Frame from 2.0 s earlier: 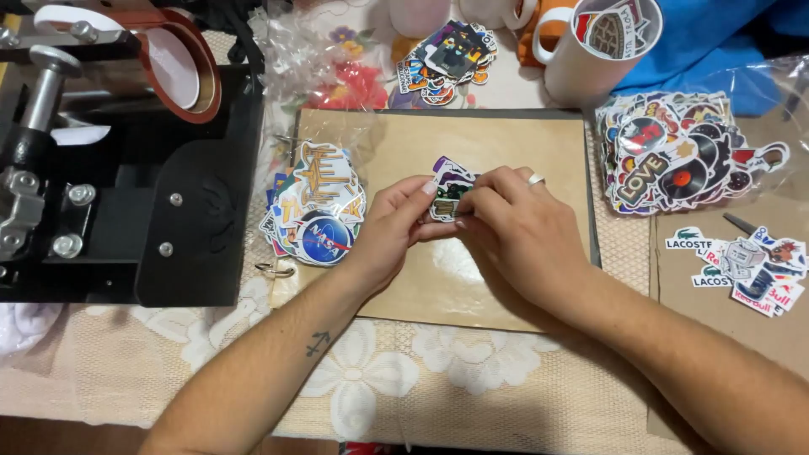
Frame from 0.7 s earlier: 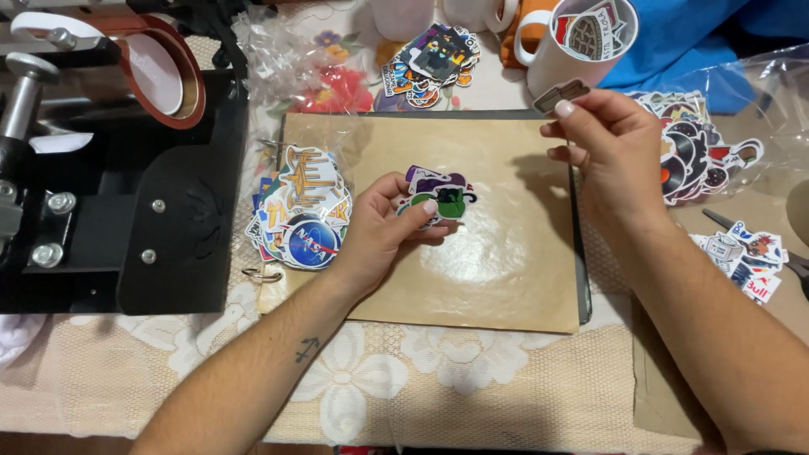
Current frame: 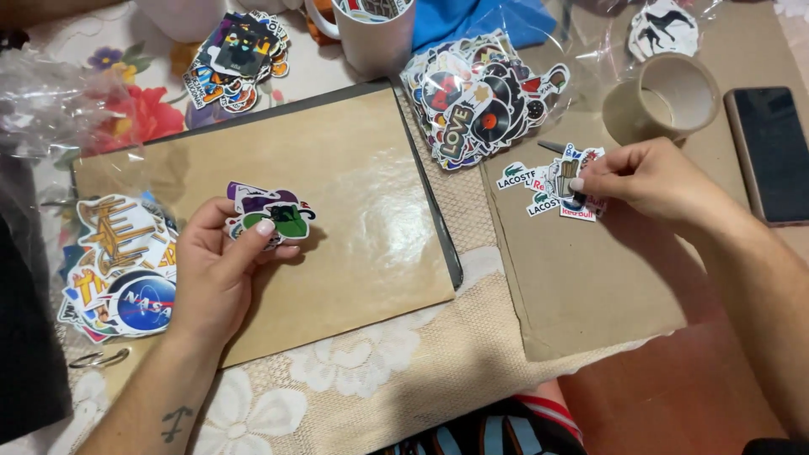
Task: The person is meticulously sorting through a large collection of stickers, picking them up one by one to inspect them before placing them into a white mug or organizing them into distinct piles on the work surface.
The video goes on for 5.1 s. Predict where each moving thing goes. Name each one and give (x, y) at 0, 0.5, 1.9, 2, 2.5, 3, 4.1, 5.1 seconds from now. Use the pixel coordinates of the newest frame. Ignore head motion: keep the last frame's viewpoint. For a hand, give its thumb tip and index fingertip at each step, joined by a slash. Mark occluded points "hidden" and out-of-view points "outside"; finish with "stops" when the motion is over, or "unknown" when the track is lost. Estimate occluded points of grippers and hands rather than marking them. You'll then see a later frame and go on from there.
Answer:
green and black sticker: (283, 221) (290, 222) outside hidden hidden hidden hidden hidden
purple heart sticker: (268, 202) (280, 202) (274, 205) (271, 206) (303, 196) (309, 193) outside outside
left hand: (270, 226)/(257, 215) (284, 226)/(270, 211) (273, 225)/(255, 214) (278, 230)/(256, 211) (284, 220)/(280, 196) (272, 218)/(272, 200) (259, 210)/(270, 205) (269, 214)/(283, 219)
right hand: (574, 184)/(576, 193) (552, 122)/(577, 125) outside outside (297, 196)/(293, 178) (299, 190)/(303, 166) outside outside

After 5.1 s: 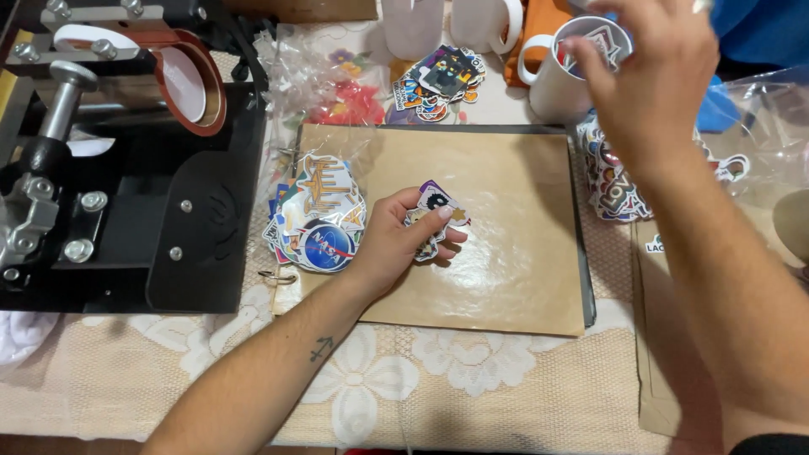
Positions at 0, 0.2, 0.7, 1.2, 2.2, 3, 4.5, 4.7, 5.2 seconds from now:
small bunch of cartoon stickers: (436, 216) (433, 215) (451, 200) (444, 202) (452, 196) (465, 192) (511, 155) (489, 172) (564, 58)
left hand: (449, 209)/(453, 217) (452, 207)/(452, 213) (435, 224)/(440, 179) (444, 203)/(444, 183) (437, 210)/(439, 185) (446, 211)/(440, 184) (447, 212)/(445, 185) (449, 220)/(450, 192) (446, 219)/(450, 198)
right hand: (568, 41)/(592, 12) (453, 213)/(456, 185) (486, 187)/(478, 172) (473, 204)/(470, 189) (470, 198)/(469, 183) (494, 171)/(493, 163) (513, 164)/(512, 150) (492, 179)/(487, 152) (567, 68)/(562, 43)

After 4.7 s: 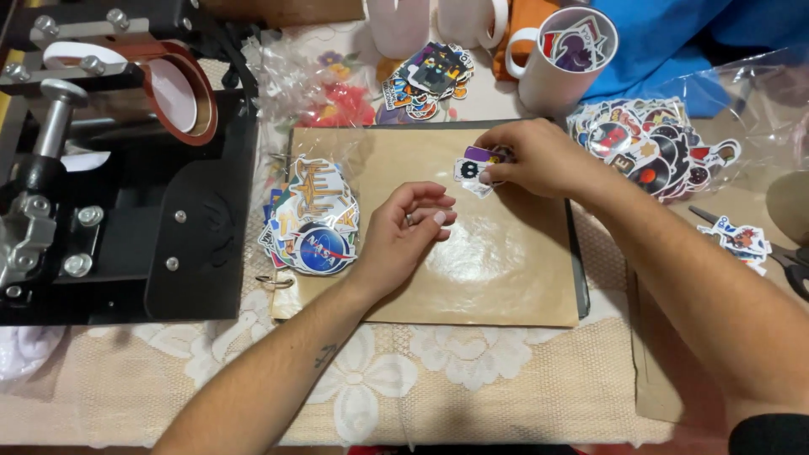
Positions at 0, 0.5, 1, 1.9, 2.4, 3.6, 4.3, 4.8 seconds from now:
small bunch of cartoon stickers: (480, 168) (549, 51) (573, 49) stops
small dark round sticker with lettering: (727, 150) (727, 150) (727, 150) (727, 150) (733, 160) (565, 63) stops
left hand: (442, 217)/(442, 190) (438, 217)/(443, 196) (439, 220)/(443, 198) (453, 228)/(458, 211) (628, 235)/(634, 178) (605, 220)/(620, 180) stops
right hand: (484, 175)/(478, 148) (553, 60)/(548, 35) (578, 26)/(580, 16) outside (719, 173)/(717, 163) outside (738, 138)/(715, 124) (687, 135)/(680, 137)

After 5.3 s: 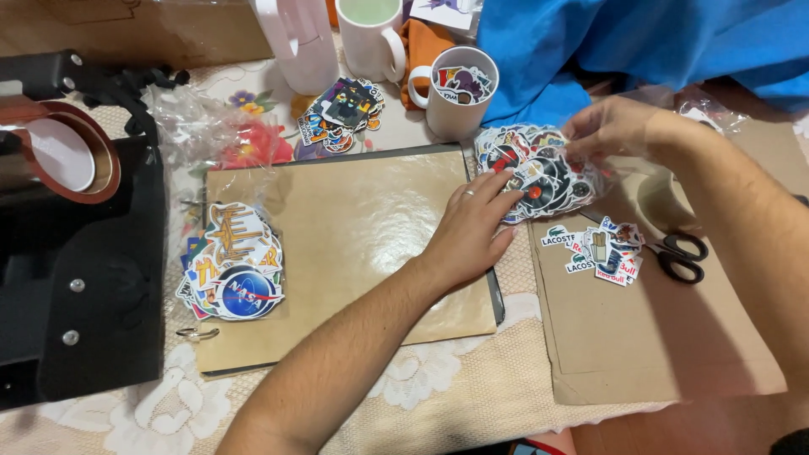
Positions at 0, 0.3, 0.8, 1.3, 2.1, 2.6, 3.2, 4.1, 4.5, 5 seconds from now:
large bunch of assorted stickers: (571, 152) (582, 120) (581, 129) (602, 127) (677, 93) (598, 96) (369, 216) (371, 237) (373, 239) (362, 238)
black starry sticker: hidden hidden hidden hidden hidden hidden hidden (384, 236) (405, 237) (425, 211)
round blue Warriors sticker: hidden hidden hidden hidden hidden hidden (390, 218) (383, 234) (381, 240) (375, 240)
black oval astronaut sticker: hidden hidden hidden hidden hidden hidden (348, 221) (352, 234) (348, 241) (338, 241)
left hand: (511, 232)/(521, 193) (510, 232)/(521, 195) (510, 232)/(520, 197) (509, 233)/(520, 197) (510, 233)/(521, 196) (504, 171)/(499, 149) (336, 240)/(360, 212) (381, 249)/(375, 227) (372, 241)/(366, 227) (374, 240)/(367, 227)
right hand: (563, 156)/(567, 158) (587, 119)/(586, 123) (568, 148)/(573, 129) (593, 128)/(586, 121) (663, 107)/(668, 83) (590, 87)/(623, 61) (370, 224)/(363, 192) (390, 221)/(400, 197) (400, 219)/(403, 202) (410, 191)/(420, 168)

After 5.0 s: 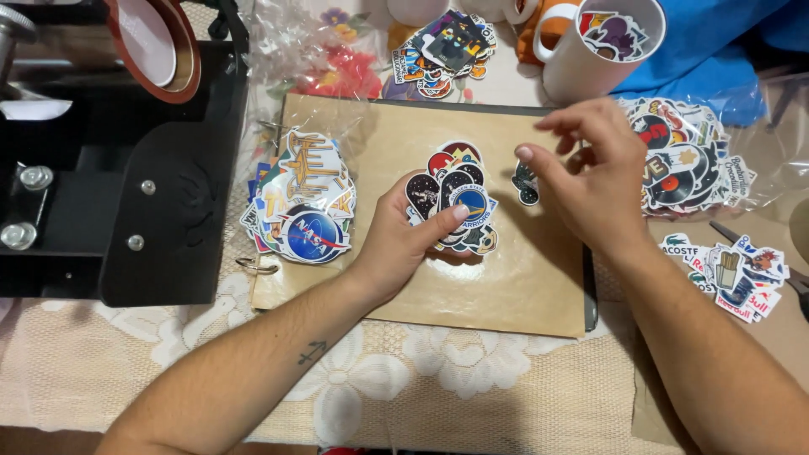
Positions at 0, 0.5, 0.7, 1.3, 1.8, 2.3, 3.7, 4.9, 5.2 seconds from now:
round blue Warriors sticker: (470, 205) (487, 195) (499, 189) (530, 184) hidden hidden hidden hidden hidden
black oval astronaut sticker: (455, 190) (473, 181) (472, 187) (475, 192) (476, 195) (503, 197) (543, 149) hidden hidden
black oval astronaut sticker: hidden hidden hidden hidden (475, 172) (468, 175) (467, 174) (473, 177) (490, 163)
black oval astronaut sticker: (425, 197) (436, 196) (437, 195) (439, 198) (438, 190) (434, 186) (438, 190) (444, 192) (458, 180)
left hand: (468, 205)/(459, 187) (469, 209)/(460, 191) (468, 212)/(459, 193) (469, 210)/(464, 184) (460, 205)/(458, 181) (454, 196)/(453, 178) (456, 196)/(453, 184) (464, 201)/(466, 189) (463, 203)/(464, 189)
right hand: (513, 156)/(535, 130) (489, 195)/(494, 169) (498, 192)/(500, 174) (477, 208)/(477, 149) (487, 187)/(496, 187) (504, 194)/(520, 197) (544, 149)/(549, 120) (492, 187)/(493, 146) (496, 177)/(508, 155)

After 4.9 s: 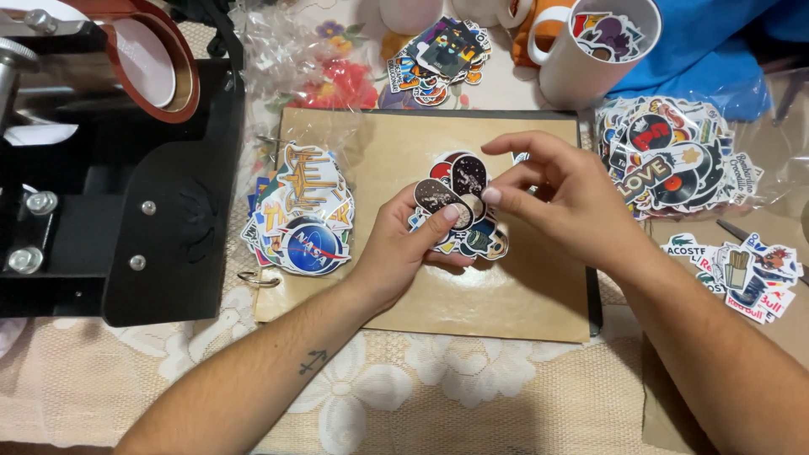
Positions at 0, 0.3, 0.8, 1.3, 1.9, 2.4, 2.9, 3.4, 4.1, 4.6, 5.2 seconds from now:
large bunch of assorted stickers: (455, 210) (459, 212) (455, 202) (454, 202) (453, 203) (452, 206) (454, 203) (448, 199) stops
black oval astronaut sticker: (468, 185) (483, 171) (556, 118) (529, 162) (545, 167) hidden hidden hidden hidden hidden hidden
black oval astronaut sticker: (440, 201) (453, 188) (528, 132) (507, 175) (511, 174) (500, 193) (534, 167) (542, 153) (542, 153) hidden hidden
dark blue rectangular sticker: (478, 236) (478, 231) (472, 217) (470, 217) (471, 219) (468, 221) (469, 218) (465, 209) (467, 218) (520, 184) hidden
left hand: (459, 210)/(462, 197) (458, 212)/(459, 197) (456, 209)/(457, 192) (453, 210)/(453, 192) (453, 210)/(453, 192) (452, 211)/(454, 194) (452, 210)/(454, 192) (430, 188)/(452, 189) (446, 204)/(454, 188) (441, 198)/(451, 184) (439, 197)/(452, 181)
right hand: (486, 195)/(486, 154) (490, 185)/(501, 162) (569, 143)/(544, 138) (546, 181)/(522, 181) (566, 171)/(568, 159) (500, 194)/(484, 170) (548, 172)/(540, 172) (475, 236)/(468, 199) (476, 233)/(486, 211) (530, 194)/(538, 185) (464, 224)/(462, 174)

